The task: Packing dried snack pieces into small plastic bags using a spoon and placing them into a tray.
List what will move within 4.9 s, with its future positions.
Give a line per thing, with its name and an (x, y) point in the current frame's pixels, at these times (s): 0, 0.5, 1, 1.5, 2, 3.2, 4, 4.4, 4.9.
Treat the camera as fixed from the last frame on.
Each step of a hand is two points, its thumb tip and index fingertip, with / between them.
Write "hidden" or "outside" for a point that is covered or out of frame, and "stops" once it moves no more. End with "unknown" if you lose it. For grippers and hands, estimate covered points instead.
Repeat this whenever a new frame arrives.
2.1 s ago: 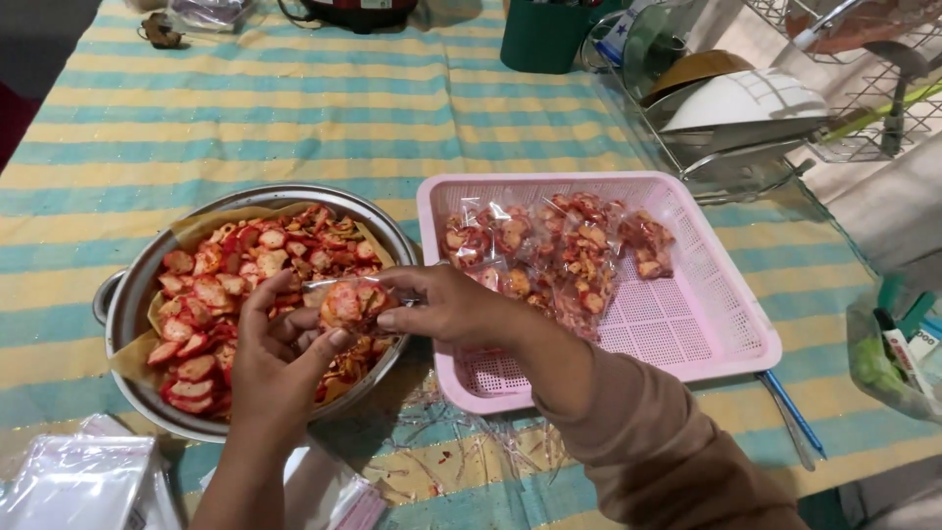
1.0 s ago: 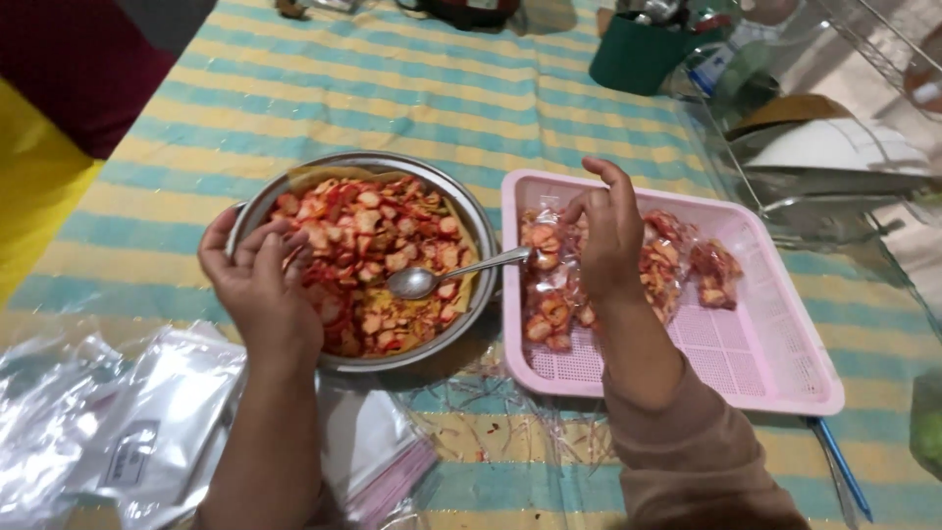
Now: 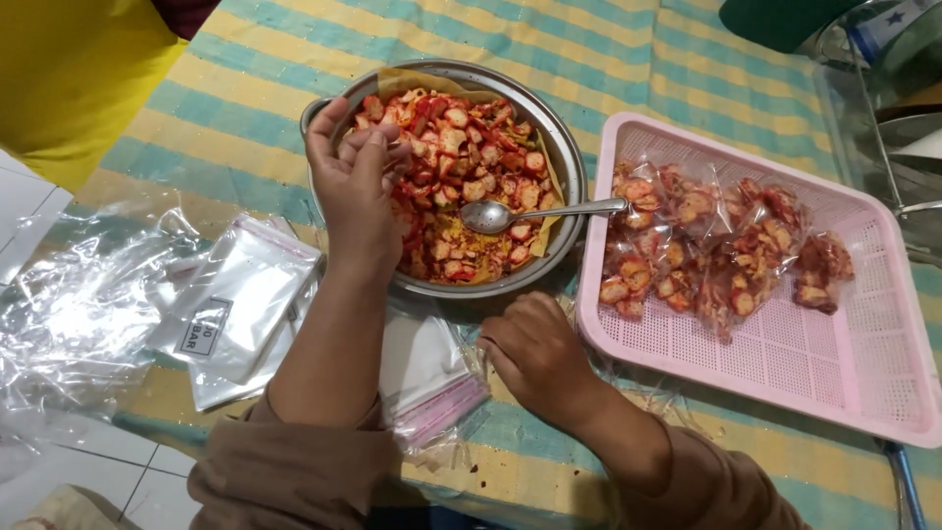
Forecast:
stack of clear bags with pink strips: (428, 375) (428, 375) (421, 375) (418, 379) (451, 357) (454, 356) (414, 328) stops
left hand: (377, 137)/(340, 105) (376, 131)/(347, 104) (377, 133)/(348, 105) (378, 133)/(348, 103) (388, 135)/(355, 103) (499, 432)/(471, 330) (440, 384)/(458, 363) stops
right hand: (482, 340)/(480, 325) (483, 346)/(465, 335) (461, 367)/(447, 352) (458, 364)/(455, 361) (517, 340)/(521, 336) (551, 306)/(534, 303) (585, 324)/(579, 328) (583, 335)/(576, 341) (589, 332)/(577, 333)

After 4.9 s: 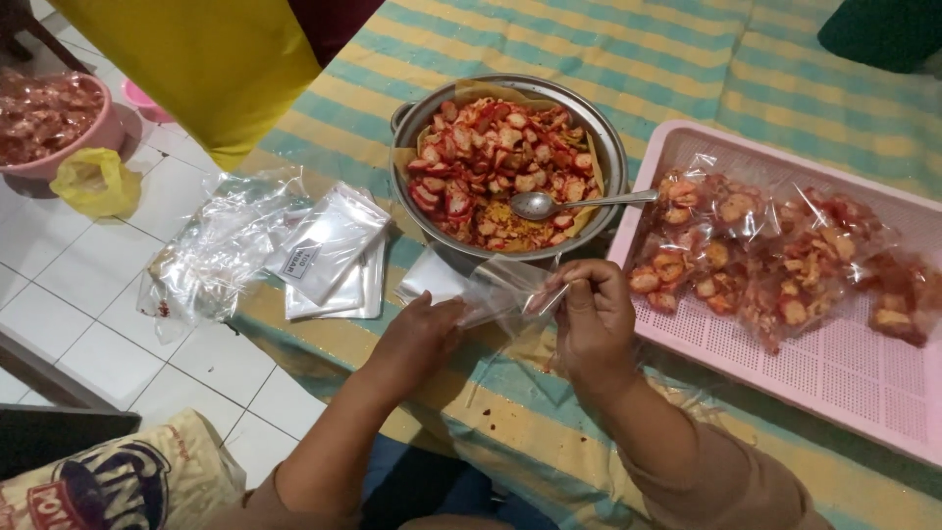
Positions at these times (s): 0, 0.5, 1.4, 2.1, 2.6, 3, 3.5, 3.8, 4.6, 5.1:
stack of clear bags with pink strips: (453, 291) (459, 293) (460, 291) (458, 294) (464, 297) (450, 304) (439, 317) (434, 312) (409, 281) (409, 281)
single small clear plastic bag: (515, 293) (534, 291) (566, 273) (588, 271) (716, 192) (708, 197) (693, 202) (691, 203) (680, 207) (564, 252)
left hand: (464, 330)/(478, 317) (466, 336)/(481, 319) (466, 341)/(479, 319) (463, 344)/(477, 322) (462, 351)/(482, 321) (426, 353)/(457, 333) (399, 359)/(433, 346) (386, 353)/(421, 337) (349, 332)/(380, 294) (500, 265)/(505, 226)
right hand: (580, 277)/(571, 280) (579, 272)/(590, 257) (609, 246)/(662, 209) (625, 235)/(674, 204) (746, 209)/(806, 186) (738, 203)/(794, 188) (720, 209)/(774, 187) (718, 208)/(773, 187) (706, 212)/(755, 189) (610, 242)/(621, 227)

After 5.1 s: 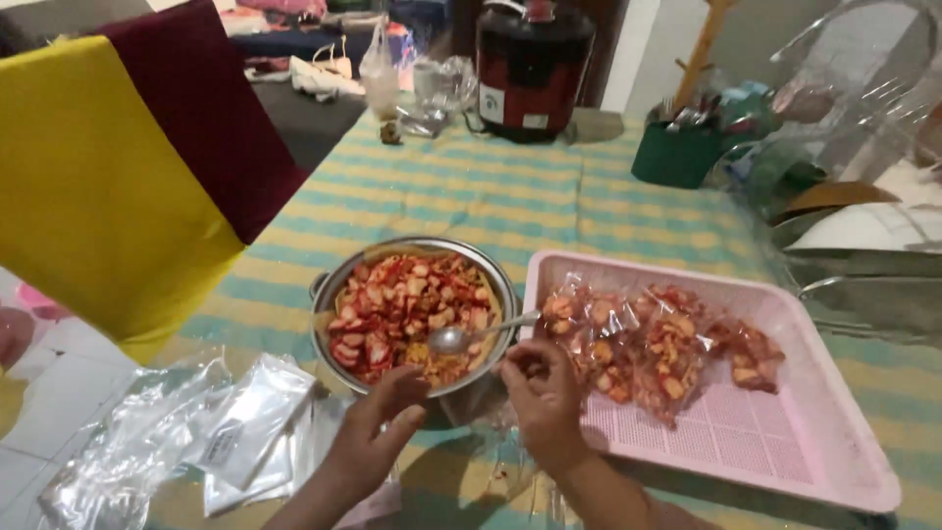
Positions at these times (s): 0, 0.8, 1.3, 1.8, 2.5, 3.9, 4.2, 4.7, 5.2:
single small clear plastic bag: (471, 386) (475, 380) (440, 361) stops
left hand: (420, 409)/(420, 372) (460, 379)/(466, 387) (420, 356)/(418, 363) (415, 359)/(412, 368) (410, 366)/(414, 366) (419, 370)/(422, 368) stops
right hand: (505, 370)/(511, 356) (499, 382)/(505, 356) (486, 387)/(504, 344) (480, 389)/(498, 342) (489, 385)/(502, 343) (485, 394)/(497, 345) stops

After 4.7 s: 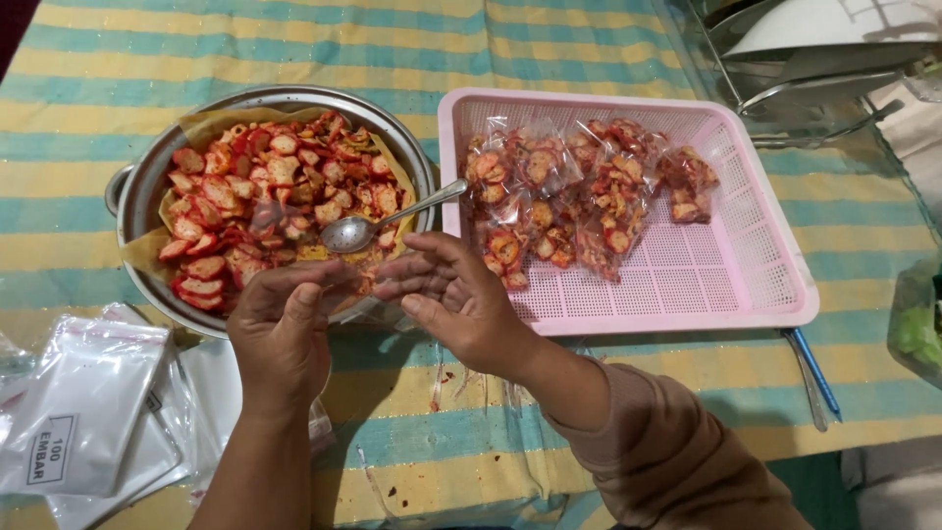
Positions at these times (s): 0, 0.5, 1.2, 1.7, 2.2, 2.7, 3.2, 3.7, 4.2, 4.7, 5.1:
single small clear plastic bag: (334, 275) (335, 276) (343, 276) (343, 272) (343, 269) (347, 283) (343, 272) (324, 301) (295, 304) (278, 313) (292, 320)
left hand: (308, 285)/(314, 278) (309, 287)/(314, 279) (320, 292)/(327, 283) (322, 292)/(327, 281) (325, 294)/(330, 282) (310, 289)/(331, 276) (295, 279)/(261, 225) (278, 339)/(249, 210) (259, 278)/(236, 235) (238, 283)/(202, 242) (267, 303)/(227, 244)
right hand: (406, 303)/(410, 233) (406, 302)/(408, 236) (402, 310)/(400, 248) (403, 320)/(397, 254) (404, 319)/(393, 254) (407, 310)/(400, 245) (420, 294)/(412, 234) (367, 367)/(333, 376) (358, 380)/(328, 375) (383, 323)/(366, 303) (376, 349)/(333, 313)

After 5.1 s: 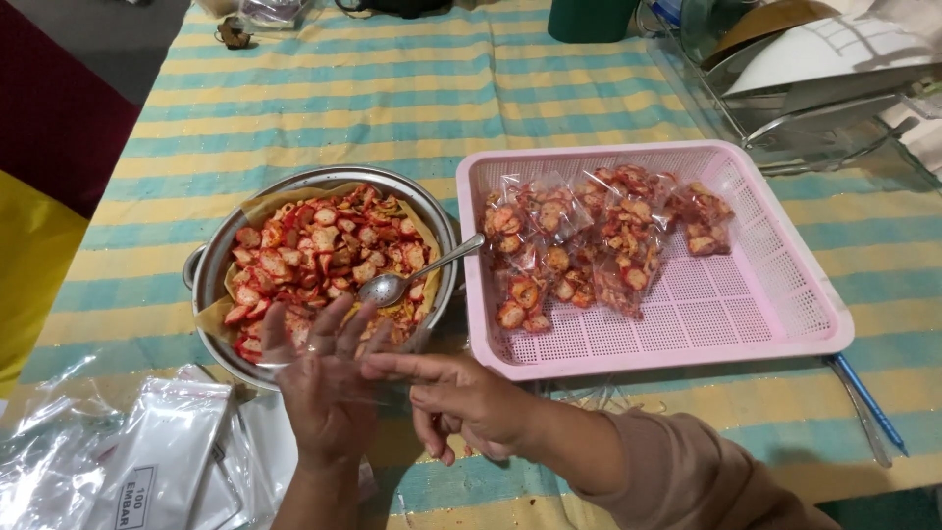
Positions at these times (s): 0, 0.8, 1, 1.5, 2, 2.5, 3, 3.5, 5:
single small clear plastic bag: (336, 371) (362, 375) (364, 375) (365, 372) (394, 373) (390, 381) (396, 378) (392, 371) (253, 351)
left hand: (315, 356)/(282, 308) (358, 376)/(325, 312) (358, 378)/(330, 313) (355, 379)/(322, 305) (332, 374)/(309, 298) (311, 402)/(328, 294) (346, 376)/(340, 305) (355, 369)/(340, 316) (180, 358)/(186, 335)
right hand: (408, 394)/(371, 363) (421, 418)/(372, 354) (417, 426)/(372, 351) (406, 447)/(364, 366) (394, 430)/(355, 365) (389, 413)/(374, 369) (406, 408)/(366, 376) (408, 403)/(369, 366) (432, 361)/(417, 353)

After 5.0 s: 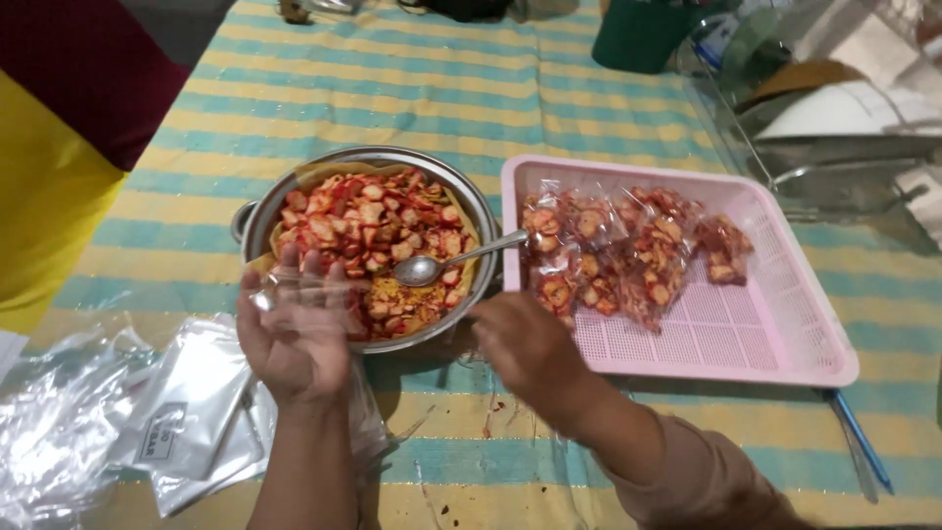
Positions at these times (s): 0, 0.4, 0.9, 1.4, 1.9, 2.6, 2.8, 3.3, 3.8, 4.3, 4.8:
single small clear plastic bag: (306, 302) (290, 304) (285, 302) (284, 303) (280, 303) (266, 305) (266, 305) (270, 302) (281, 299) (304, 291) (315, 287)
metal spoon: (456, 259) (453, 257) (451, 259) (451, 266) (449, 269) (417, 282) (412, 288) (402, 300) (408, 301) (455, 275) (456, 265)
left hand: (240, 298)/(248, 277) (222, 308)/(236, 283) (210, 312)/(228, 288) (210, 312)/(231, 288) (203, 313)/(223, 290) (187, 315)/(208, 295) (191, 316)/(207, 294) (196, 312)/(209, 292) (206, 309)/(213, 292) (234, 298)/(238, 288) (240, 296)/(239, 286)
right hand: (477, 333)/(466, 323) (507, 266)/(502, 236) (498, 260)/(490, 240) (503, 267)/(489, 257) (484, 282)/(488, 280) (448, 296)/(451, 295) (443, 302)/(445, 298) (432, 313)/(431, 312) (443, 304)/(440, 309) (512, 287)/(503, 291) (523, 256)/(512, 265)

